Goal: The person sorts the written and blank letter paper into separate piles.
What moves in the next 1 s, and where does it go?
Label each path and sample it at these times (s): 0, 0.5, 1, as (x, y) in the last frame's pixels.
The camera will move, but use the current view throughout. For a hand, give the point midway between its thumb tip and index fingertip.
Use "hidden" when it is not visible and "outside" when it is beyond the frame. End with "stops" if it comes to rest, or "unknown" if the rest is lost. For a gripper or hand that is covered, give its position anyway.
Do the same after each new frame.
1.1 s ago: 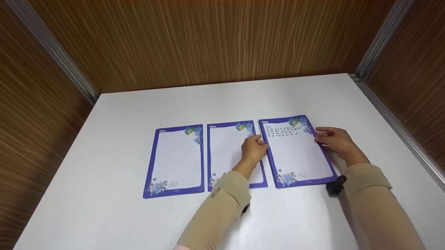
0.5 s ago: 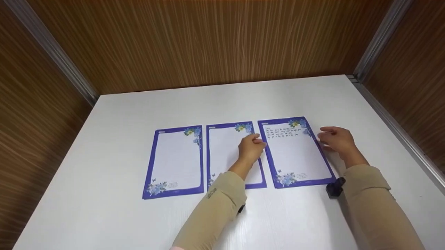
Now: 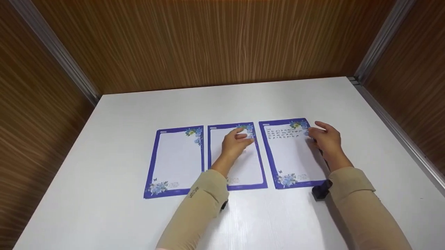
left hand: (252, 132) (232, 130) (219, 131)
right hand: (316, 123) (300, 122) (281, 124)

